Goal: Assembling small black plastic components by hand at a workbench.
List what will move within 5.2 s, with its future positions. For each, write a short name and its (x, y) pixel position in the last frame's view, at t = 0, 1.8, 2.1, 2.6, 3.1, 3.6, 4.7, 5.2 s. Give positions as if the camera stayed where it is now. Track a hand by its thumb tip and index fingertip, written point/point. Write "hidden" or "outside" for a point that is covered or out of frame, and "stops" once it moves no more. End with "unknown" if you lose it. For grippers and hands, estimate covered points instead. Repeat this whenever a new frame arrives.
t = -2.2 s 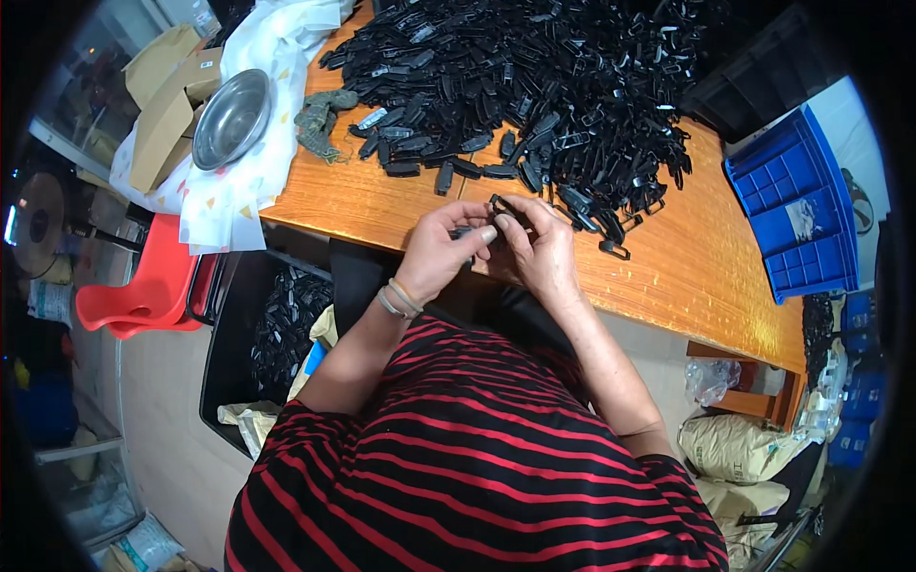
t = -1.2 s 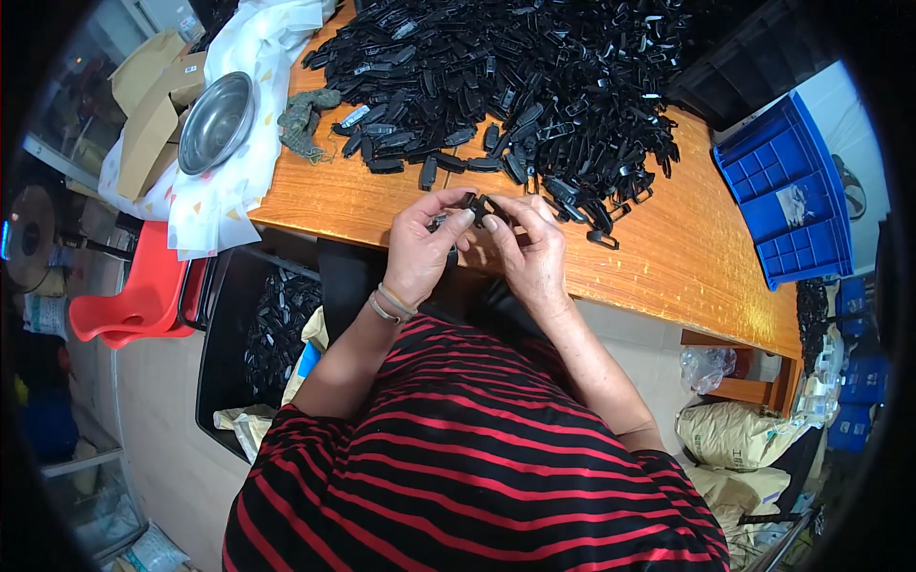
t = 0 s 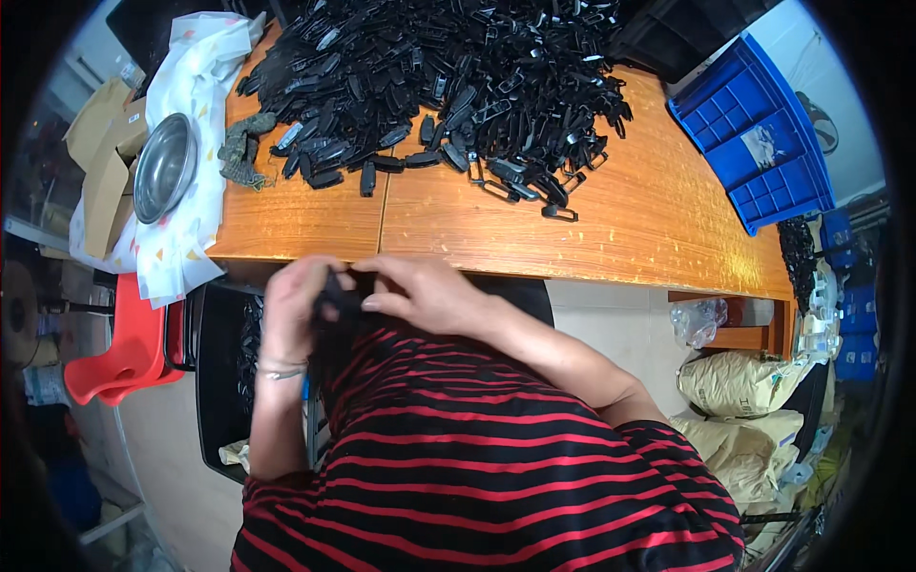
black plastic oval insert: (368, 179) (406, 196) (416, 207) (428, 223) hidden hidden hidden hidden
black plastic loop frame: hidden (449, 194) (431, 204) (444, 225) hidden hidden hidden hidden
black plastic oval insert: (388, 163) (388, 163) (388, 163) (388, 163) (388, 163) hidden (435, 200) (454, 209)
black plastic loop frame: hidden hidden hidden hidden hidden hidden (465, 176) (483, 191)
left hand: (316, 260)/(333, 264) (399, 196)/(398, 181) (409, 212)/(411, 197) (426, 225)/(433, 208) (438, 217)/(459, 230) (424, 168)/(423, 153) (428, 189)/(426, 179) (451, 194)/(436, 176)
right hand: (376, 292)/(371, 255) (454, 203)/(460, 190) (435, 214)/(437, 197) (435, 240)/(441, 217) (433, 256)/(435, 222) (503, 179)/(510, 162) (472, 188)/(479, 173) (480, 185)/(492, 179)

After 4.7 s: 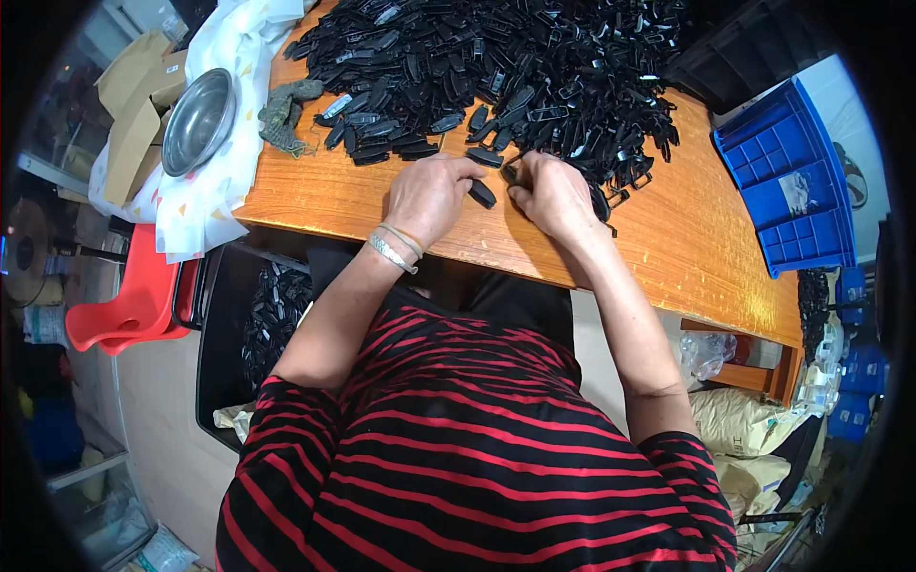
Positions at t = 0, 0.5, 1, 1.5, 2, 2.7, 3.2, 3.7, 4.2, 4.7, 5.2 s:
black plastic oval insert: (481, 193) (497, 206) (494, 182) (491, 183) hidden hidden hidden hidden hidden hidden hidden
black plastic loop frame: (511, 174) (529, 192) (508, 182) (507, 190) hidden hidden hidden hidden hidden hidden hidden
black plastic oval insert: (418, 150) (418, 150) (418, 150) (418, 150) (418, 150) (418, 150) (418, 150) (423, 168) (453, 181) (473, 193) (472, 203)
black plastic loop frame: hidden hidden hidden hidden hidden hidden (554, 191) (506, 211) (495, 190) (494, 190) (486, 213)
left hand: (475, 181)/(474, 171) (496, 191)/(483, 169) (499, 190)/(501, 173) (490, 195)/(492, 171) (472, 192)/(488, 217) (356, 220)/(370, 240) (383, 183)/(384, 171) (416, 165)/(413, 159) (448, 182)/(450, 172) (463, 194)/(470, 184) (473, 217)/(478, 194)
right hand: (517, 187)/(526, 174) (526, 186)/(539, 182) (509, 196)/(513, 179) (502, 203)/(515, 182) (461, 240)/(489, 202) (496, 246)/(504, 221) (563, 199)/(565, 189) (514, 213)/(518, 198) (496, 209)/(505, 199) (493, 207)/(500, 185) (482, 227)/(487, 204)

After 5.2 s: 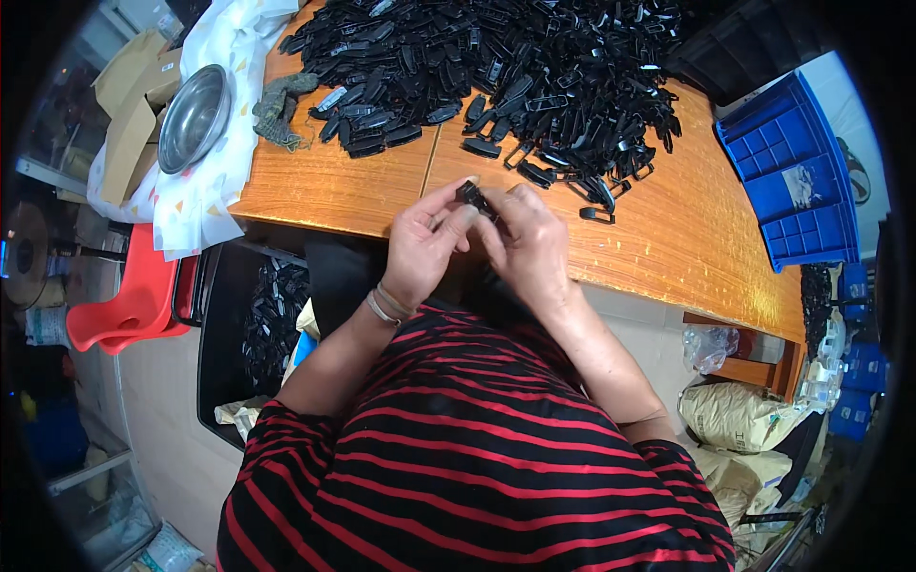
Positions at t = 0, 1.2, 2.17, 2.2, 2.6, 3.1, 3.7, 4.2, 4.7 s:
black plastic oval insert: (404, 134) (404, 134) (465, 159) (467, 160) (477, 161) (477, 167) hidden hidden hidden
black plastic loop frame: (518, 153) (519, 156) (503, 155) (505, 158) (495, 165) (497, 175) hidden hidden hidden
left hand: (471, 209)/(476, 186) (316, 212)/(312, 199) (465, 164)/(464, 147) (468, 166)/(465, 150) (477, 170)/(480, 153) (474, 176)/(478, 158) (427, 202)/(440, 230) (457, 215)/(452, 193) (513, 203)/(512, 185)
right hand: (480, 219)/(485, 195) (532, 161)/(525, 149) (511, 158)/(507, 145) (513, 158)/(508, 149) (498, 176)/(500, 157) (494, 188)/(499, 163) (422, 253)/(439, 211) (560, 178)/(562, 168) (558, 172)/(566, 157)

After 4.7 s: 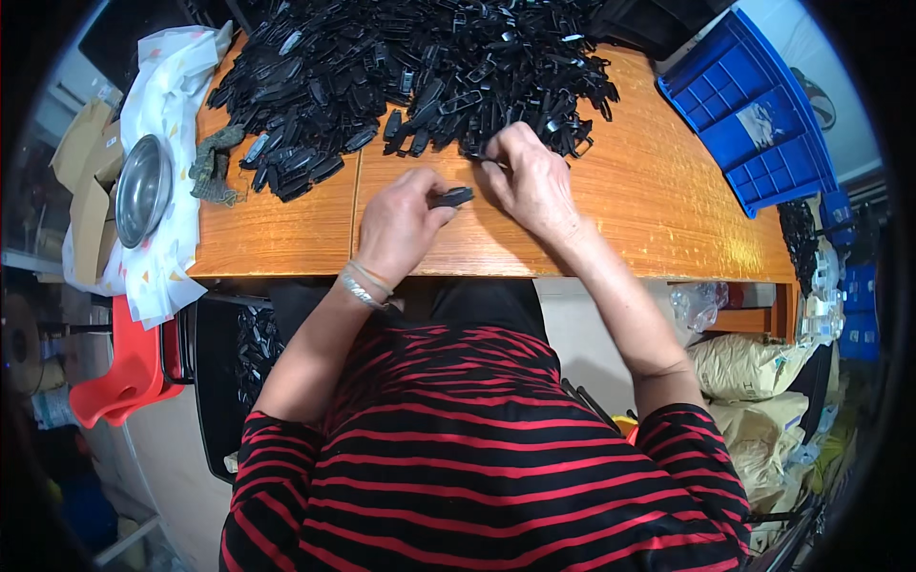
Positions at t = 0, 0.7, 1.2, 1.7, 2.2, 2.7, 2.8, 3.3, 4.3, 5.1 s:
black plastic oval insert: (451, 197) (420, 199) (425, 199) (419, 217) hidden hidden hidden hidden hidden hidden
black plastic loop frame: (492, 162) (436, 202) (439, 204) (428, 221) hidden hidden hidden hidden hidden hidden
black plastic loop frame: (531, 207) (531, 207) (531, 207) (531, 207) (531, 207) (517, 188) (516, 187) (480, 193) (456, 208) (456, 211)
left hand: (445, 212)/(439, 196) (419, 204)/(419, 183) (420, 211)/(422, 183) (423, 221)/(424, 193) (405, 218)/(426, 227) (447, 182)/(455, 167) (465, 172)/(476, 154) (429, 177)/(430, 167) (386, 185)/(385, 171) (386, 197)/(380, 191)
right hand: (483, 170)/(488, 154) (435, 216)/(439, 190) (439, 215)/(441, 189) (429, 230)/(439, 199) (397, 261)/(403, 212) (523, 198)/(526, 180) (519, 196)/(523, 178) (490, 205)/(502, 199) (478, 212)/(481, 200) (468, 208)/(473, 197)

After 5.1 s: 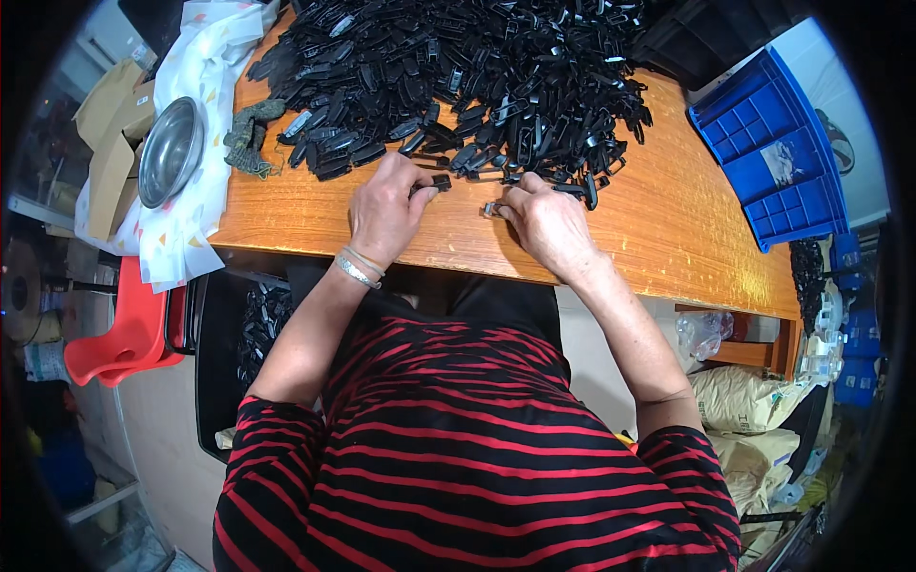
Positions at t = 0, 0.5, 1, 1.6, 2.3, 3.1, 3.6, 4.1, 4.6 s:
black plastic oval insert: (437, 183) (445, 190) (463, 182) (457, 204) hidden hidden hidden hidden hidden
black plastic loop frame: (497, 210) (497, 213) (479, 186) (469, 212) hidden hidden hidden hidden hidden
black plastic loop frame: hidden hidden hidden hidden hidden (500, 187) (484, 166) (479, 182) hidden
left hand: (428, 188)/(422, 181) (438, 195)/(441, 177) (459, 195)/(459, 175) (461, 209)/(466, 188) (281, 305)/(277, 302) (468, 159)/(460, 152) (462, 171)/(463, 153) (465, 185)/(470, 167) (439, 200)/(455, 219)
right hand: (505, 210)/(511, 200) (504, 218)/(509, 201) (479, 202)/(484, 185) (468, 227)/(474, 201) (452, 200)/(449, 183) (502, 197)/(509, 178) (486, 180)/(488, 162) (478, 193)/(482, 172) (432, 240)/(450, 211)

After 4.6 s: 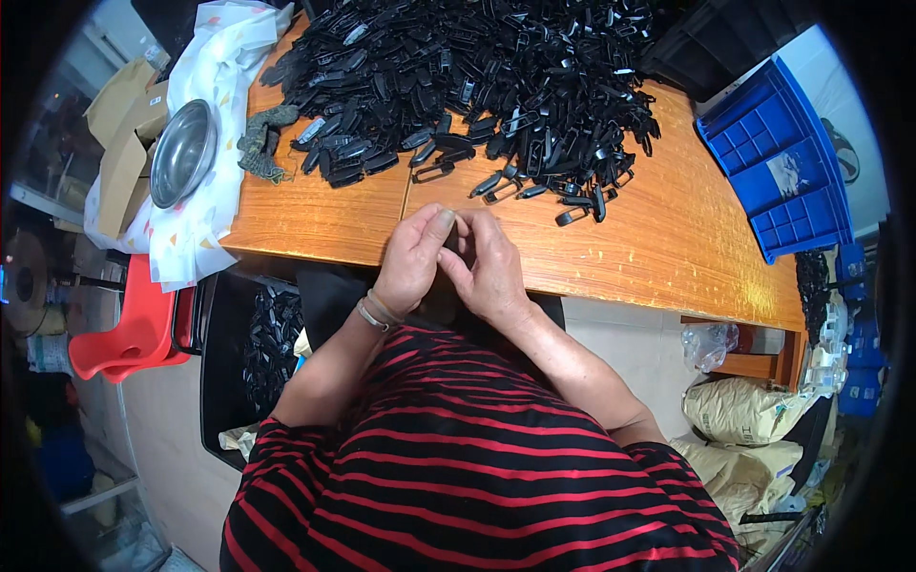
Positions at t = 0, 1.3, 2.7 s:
black plastic oval insert: (379, 163) (388, 185) (416, 194)
black plastic loop frame: (432, 172) (434, 186) (430, 200)
left hand: (449, 209)/(464, 228) (385, 182)/(379, 174) (415, 203)/(415, 187)
right hand: (441, 249)/(460, 221) (436, 194)/(441, 189) (432, 209)/(439, 191)

